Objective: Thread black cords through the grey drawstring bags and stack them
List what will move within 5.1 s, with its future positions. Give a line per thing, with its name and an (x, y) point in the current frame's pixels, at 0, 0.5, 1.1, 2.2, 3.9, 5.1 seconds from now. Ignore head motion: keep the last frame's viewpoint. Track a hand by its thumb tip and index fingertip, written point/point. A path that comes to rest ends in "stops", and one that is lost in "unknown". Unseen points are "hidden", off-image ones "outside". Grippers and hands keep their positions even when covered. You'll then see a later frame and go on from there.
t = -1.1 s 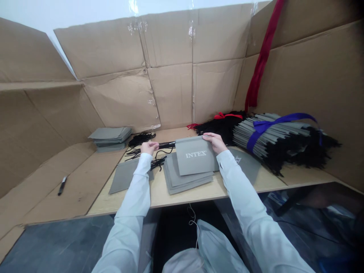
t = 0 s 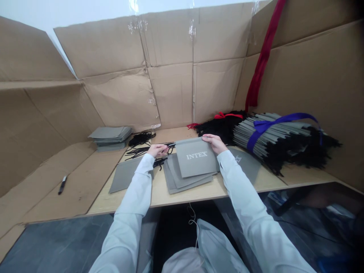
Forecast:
left hand: (168, 147)/(168, 147) (164, 146)/(164, 147) (170, 144)/(170, 145) (163, 148)/(162, 146) (158, 151)/(159, 151) (163, 139)/(163, 138)

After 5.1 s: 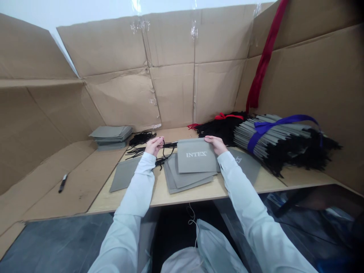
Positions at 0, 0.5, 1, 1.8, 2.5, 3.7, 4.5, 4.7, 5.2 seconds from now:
grey drawstring bag with INTEX logo: (196, 155) (195, 158) (195, 158) (195, 159) (195, 159) (196, 158) (177, 161) (172, 160) (164, 155)
black cord: (168, 150) (168, 157) (168, 157) (168, 158) (169, 158) (174, 158) (192, 141) (189, 140) (179, 138)
left hand: (164, 139)/(164, 138) (172, 146)/(172, 147) (171, 145)/(170, 145) (170, 144)/(169, 145) (169, 142)/(167, 145) (177, 149)/(172, 146) (159, 151)/(158, 147) (156, 149)/(155, 147) (148, 147)/(146, 146)
right hand: (205, 140)/(206, 136) (202, 140)/(202, 137) (202, 139)/(202, 136) (201, 140)/(201, 137) (203, 137)/(206, 133) (214, 131)/(215, 134) (236, 130)/(235, 134) (235, 131)/(234, 133) (238, 134)/(237, 135)

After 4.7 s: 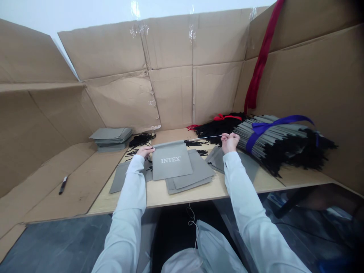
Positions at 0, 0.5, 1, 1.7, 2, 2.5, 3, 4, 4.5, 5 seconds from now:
grey drawstring bag with INTEX logo: (171, 161) (163, 156) (171, 155) (177, 162) (178, 163) (183, 163) (183, 163) (184, 163) (189, 170) (189, 170)
black cord: (188, 141) (178, 139) (187, 136) (194, 143) (194, 144) (197, 145) (198, 145) (200, 143) (201, 151) (201, 152)
left hand: (156, 150)/(154, 148) (148, 149)/(145, 147) (154, 147)/(152, 147) (161, 149)/(159, 150) (159, 150)/(159, 149) (153, 153)/(152, 152) (151, 153)/(149, 152) (146, 156)/(147, 151) (149, 162)/(149, 161) (144, 162)/(141, 157)
right hand: (234, 132)/(233, 134) (237, 134)/(235, 136) (210, 141)/(214, 138) (198, 141)/(199, 141) (199, 142)/(200, 142) (202, 143)/(204, 143) (203, 144)/(204, 144) (208, 142)/(207, 141) unknown

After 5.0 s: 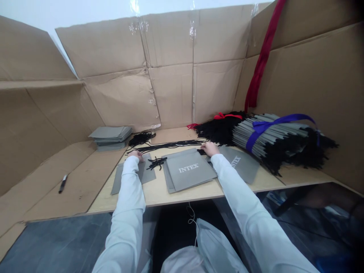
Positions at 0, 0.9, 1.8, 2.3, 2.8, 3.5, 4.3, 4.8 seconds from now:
plain grey drawstring bag: (119, 176) hidden (180, 173) (185, 173) stops
black cord: (185, 143) (179, 143) (187, 136) (184, 134) (186, 140) (187, 141) (184, 141) (183, 143)
thin white threading needle: hidden (180, 133) (184, 121) (189, 118) (218, 122) (190, 140) (183, 139) (187, 141)
right hand: (202, 148)/(201, 148) (191, 142)/(191, 142) (194, 133)/(193, 133) (201, 133)/(200, 132) (230, 135)/(229, 133) (194, 142)/(192, 141) (188, 140)/(186, 140) (187, 142)/(186, 143)

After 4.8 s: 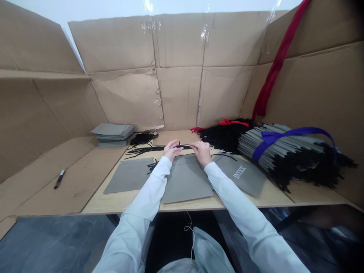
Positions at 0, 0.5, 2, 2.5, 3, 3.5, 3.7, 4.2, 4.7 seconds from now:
black cord: (185, 146) (186, 146) (207, 137) (187, 146) (187, 150) (188, 147) (189, 147) (224, 155) (224, 155)
thin white threading needle: (191, 145) (191, 145) (232, 152) (221, 154) (218, 154) (218, 154) (217, 154) (218, 144) (218, 146)
left hand: (181, 149)/(177, 141) (182, 151)/(182, 145) (193, 165)/(194, 163) (181, 151)/(180, 148) (182, 157)/(182, 154) (182, 150)/(183, 148) (183, 149)/(184, 148) (185, 152)/(186, 150) (187, 154)/(186, 152)
right hand: (191, 146)/(190, 147) (190, 147)/(189, 147) (211, 138)/(211, 137) (193, 147)/(192, 146) (190, 151)/(190, 151) (191, 151)/(190, 150) (191, 149)/(190, 149) (192, 151)/(190, 150) (192, 153)/(189, 153)

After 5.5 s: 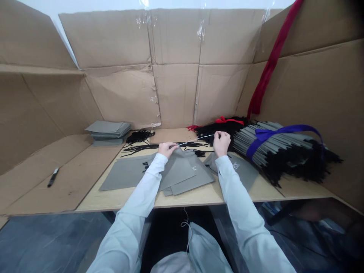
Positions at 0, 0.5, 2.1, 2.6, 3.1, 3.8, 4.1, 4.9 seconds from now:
plain grey drawstring bag: (177, 170) (179, 170) (193, 157) (195, 160) (198, 163) (195, 161) (194, 159) (196, 155)
black cord: (181, 149) (184, 149) (169, 141) (176, 151) (176, 149) (175, 149) (175, 146) (170, 144)
left hand: (178, 146)/(178, 145) (183, 149)/(181, 148) (170, 143)/(169, 141) (175, 153)/(174, 153) (178, 143)/(176, 150) (176, 151)/(174, 146) (175, 148)/(173, 145) (163, 149)/(164, 145)
right hand: (216, 134)/(214, 133) (209, 135)/(213, 136) (207, 140)/(209, 140) unknown

